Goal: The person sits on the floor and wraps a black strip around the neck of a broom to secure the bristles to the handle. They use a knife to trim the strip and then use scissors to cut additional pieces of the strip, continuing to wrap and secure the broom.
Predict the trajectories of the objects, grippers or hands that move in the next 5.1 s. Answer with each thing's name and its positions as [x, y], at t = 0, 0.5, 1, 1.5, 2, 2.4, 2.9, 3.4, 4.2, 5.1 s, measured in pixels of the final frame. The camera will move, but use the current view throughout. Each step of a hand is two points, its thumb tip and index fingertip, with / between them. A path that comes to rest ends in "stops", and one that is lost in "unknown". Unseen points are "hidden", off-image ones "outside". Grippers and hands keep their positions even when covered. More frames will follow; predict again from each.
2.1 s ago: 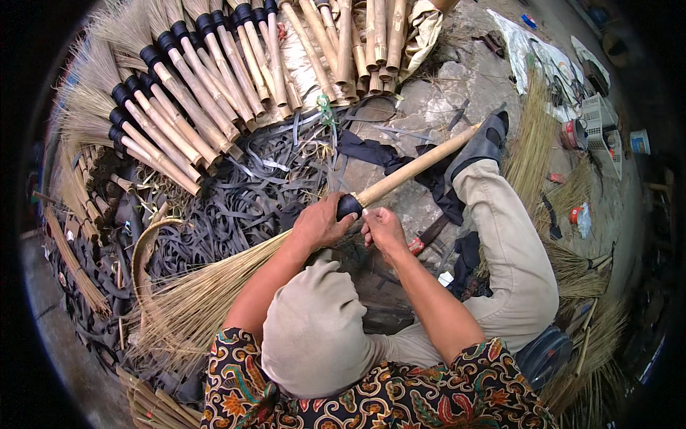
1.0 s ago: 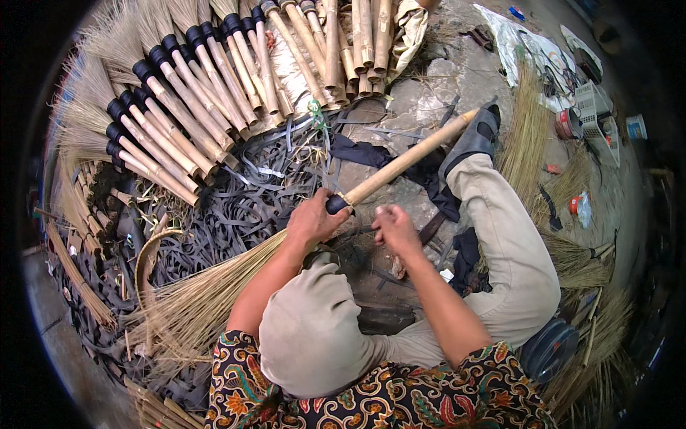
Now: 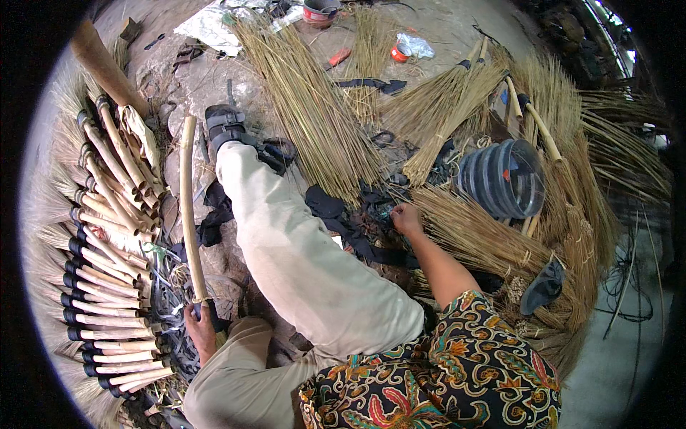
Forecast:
straw broom with bamboo handle and black neck wrap: [206, 312] [186, 318] [192, 298] [202, 274] [211, 271] stops
large knife with red and white handle: [276, 243] [276, 243] [276, 243] [276, 243] [276, 243] [276, 243] [276, 243] [282, 243] [230, 270] [222, 272]
left hand: [202, 305]/[195, 304] [184, 311]/[174, 310] [193, 292]/[181, 292] [210, 271]/[197, 275] [219, 267]/[205, 270] [219, 269]/[203, 270] [216, 270]/[205, 266] [216, 272]/[211, 270] [215, 270]/[212, 268] [219, 270]/[206, 267]
right hand: [391, 212]/[394, 212] [379, 210]/[384, 209] [394, 204]/[397, 204] [409, 109]/[410, 109] [218, 254]/[224, 251] [215, 262]/[220, 257] [214, 265]/[217, 260] [280, 259]/[295, 226] [256, 288]/[276, 279] [246, 284]/[266, 275]

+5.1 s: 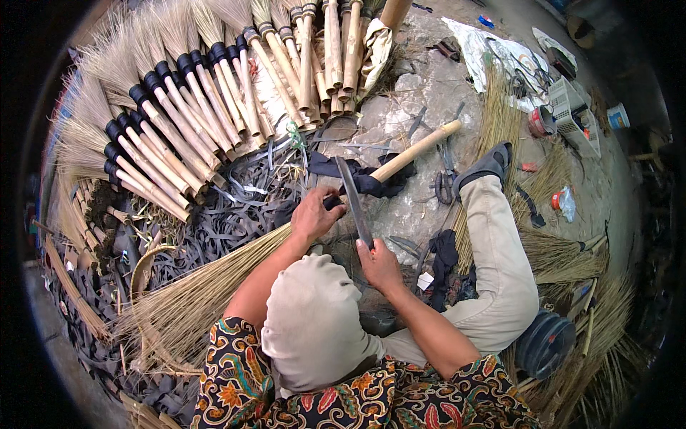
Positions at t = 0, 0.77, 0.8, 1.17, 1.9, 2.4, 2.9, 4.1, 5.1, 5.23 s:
large knife with red and white handle: [359, 217] [355, 219] [357, 217] [363, 216] [378, 226] [367, 238] [365, 235] [360, 220] [365, 217] [359, 219]
left hand: [343, 210]/[333, 195] [344, 220]/[326, 201] [344, 220]/[326, 201] [343, 220]/[326, 201] [329, 229]/[317, 204] stops
right hand: [358, 242]/[372, 251] [358, 245]/[374, 250] [359, 244]/[374, 249] [359, 246]/[374, 251] [372, 240]/[376, 240] [371, 237]/[377, 238] [370, 235]/[376, 236] [372, 238]/[377, 238] stops

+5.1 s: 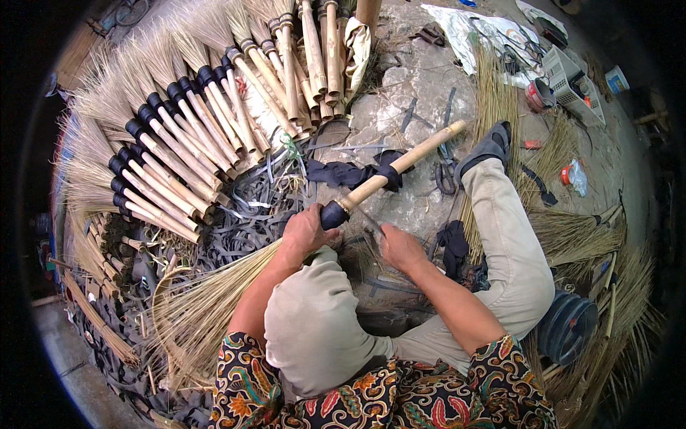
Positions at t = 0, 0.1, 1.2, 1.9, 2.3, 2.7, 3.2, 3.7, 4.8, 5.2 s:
straw broom with bamboo handle and black neck wrap: [333, 214] [334, 215] [332, 214] [324, 213] [306, 210] [299, 194] [342, 199] [346, 198] stops
large knife with red and white handle: [368, 219] [361, 221] [365, 219] [421, 240] stops
left hand: [337, 233]/[318, 212] [336, 233]/[320, 211] [333, 233]/[317, 212] [322, 236]/[312, 207] [294, 235]/[288, 205] [292, 224]/[288, 187] [327, 228]/[319, 191] [330, 230]/[323, 192] [340, 221]/[337, 214] [337, 198]/[332, 196]
right hand: [383, 235]/[386, 233] [382, 237]/[386, 235] [381, 240]/[385, 237] [565, 222]/[562, 215] [495, 282]/[495, 284] [477, 280]/[478, 281] [473, 286]/[474, 286] [538, 272]/[532, 268] [344, 218]/[350, 207] [410, 256]/[431, 241]

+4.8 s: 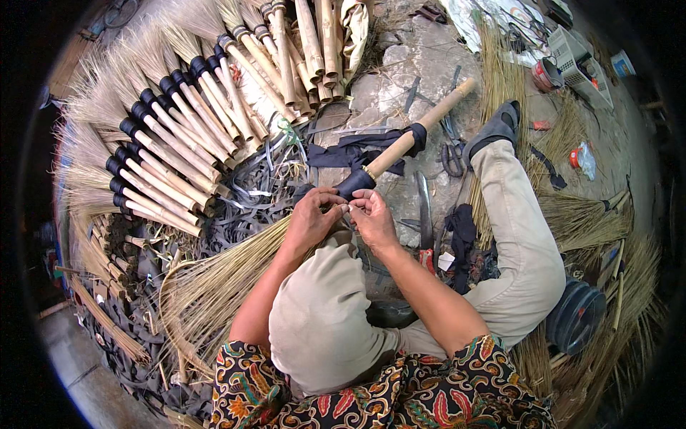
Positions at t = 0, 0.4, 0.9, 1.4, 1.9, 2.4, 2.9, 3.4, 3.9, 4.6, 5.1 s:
straw broom with bamboo handle and black neck wrap: [353, 186] [354, 185] [355, 184] [358, 180] [358, 182] [357, 183] [357, 182] [356, 183] [356, 182] [265, 205] [181, 201]
large knife with red and white handle: [426, 225] [426, 222] [425, 223] [381, 203] [369, 208] [370, 205] [369, 204] [373, 202] [414, 212] [414, 231] [414, 231]
wide black cloth strip: [397, 143] [397, 143] [397, 143] [397, 143] [397, 143] [397, 143] [397, 143] [397, 143] [397, 143] [418, 164] [380, 166]
left hand: [343, 208]/[340, 201] [339, 183]/[334, 181] [344, 186]/[340, 181] [346, 189]/[343, 181] [349, 190]/[342, 178] [351, 207]/[332, 184] [352, 207]/[332, 186] [353, 206]/[333, 183] [346, 211]/[334, 180] [248, 240]/[246, 198] [126, 244]/[133, 216]
right hand: [347, 205]/[353, 193] [417, 241]/[439, 225] [416, 250]/[436, 238] [375, 237]/[392, 235] [368, 235]/[387, 235] [367, 234]/[385, 233] [367, 237]/[388, 232] [371, 237]/[391, 235] [399, 228]/[426, 221] [463, 181]/[461, 179] [398, 203]/[411, 157]

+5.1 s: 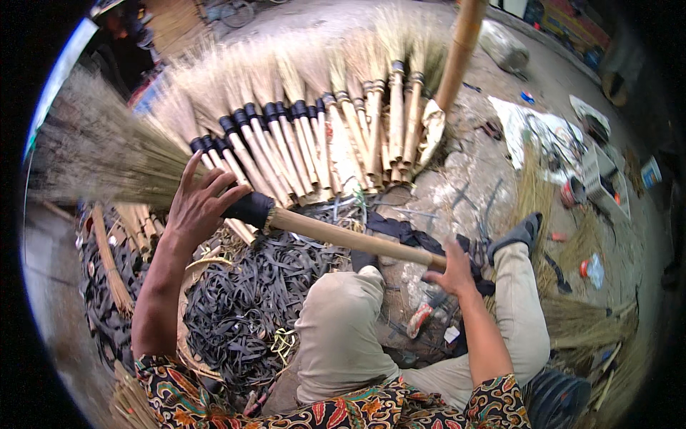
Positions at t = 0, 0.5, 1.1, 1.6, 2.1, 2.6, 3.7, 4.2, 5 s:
straw broom with bamboo handle and black neck wrap: [249, 208] [248, 149] [218, 140] stops
wide black cloth strip: [423, 242] [423, 242] [423, 242] [423, 242] [452, 266] [481, 238] [487, 255] [577, 197] [484, 402]
left hand: [223, 204]/[248, 188] [428, 241]/[437, 193] [440, 251]/[451, 219] [394, 209]/[388, 175] [397, 201]/[386, 176] [428, 211]/[417, 179] [475, 149]/[468, 134] [571, 136]/[566, 110] outside/[449, 421]
right hand: [428, 274]/[448, 241] [374, 280]/[379, 259] [318, 222]/[326, 208] [479, 245]/[480, 248] [441, 255]/[447, 253] [486, 211]/[488, 209] [559, 165]/[550, 157] [628, 160]/[620, 147] [483, 422]/[484, 417]

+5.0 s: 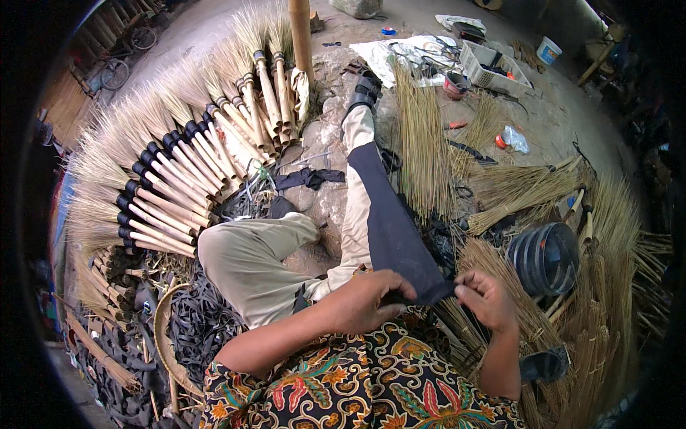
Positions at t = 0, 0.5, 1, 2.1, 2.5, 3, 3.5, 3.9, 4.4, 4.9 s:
wide black cloth strip: [397, 231] [392, 206] [376, 190] [383, 197] [388, 236] [387, 225] [386, 224] [386, 222] [385, 221] [384, 230]
left hand: [403, 312]/[411, 295] [379, 242]/[380, 226] [354, 170]/[351, 166] [379, 256]/[380, 247] [383, 291]/[379, 284] [366, 211]/[360, 201] [370, 260]/[369, 243] [378, 257]/[378, 244] [370, 225]/[367, 219] [365, 238]/[354, 243]
right hand: [457, 289]/[456, 285] [424, 226]/[422, 224] [387, 161]/[387, 164] [420, 249]/[420, 242] [425, 287]/[425, 282] [407, 208]/[409, 200] [412, 264]/[412, 250] [414, 254]/[415, 247] [408, 220]/[409, 216] [406, 180]/[411, 180]

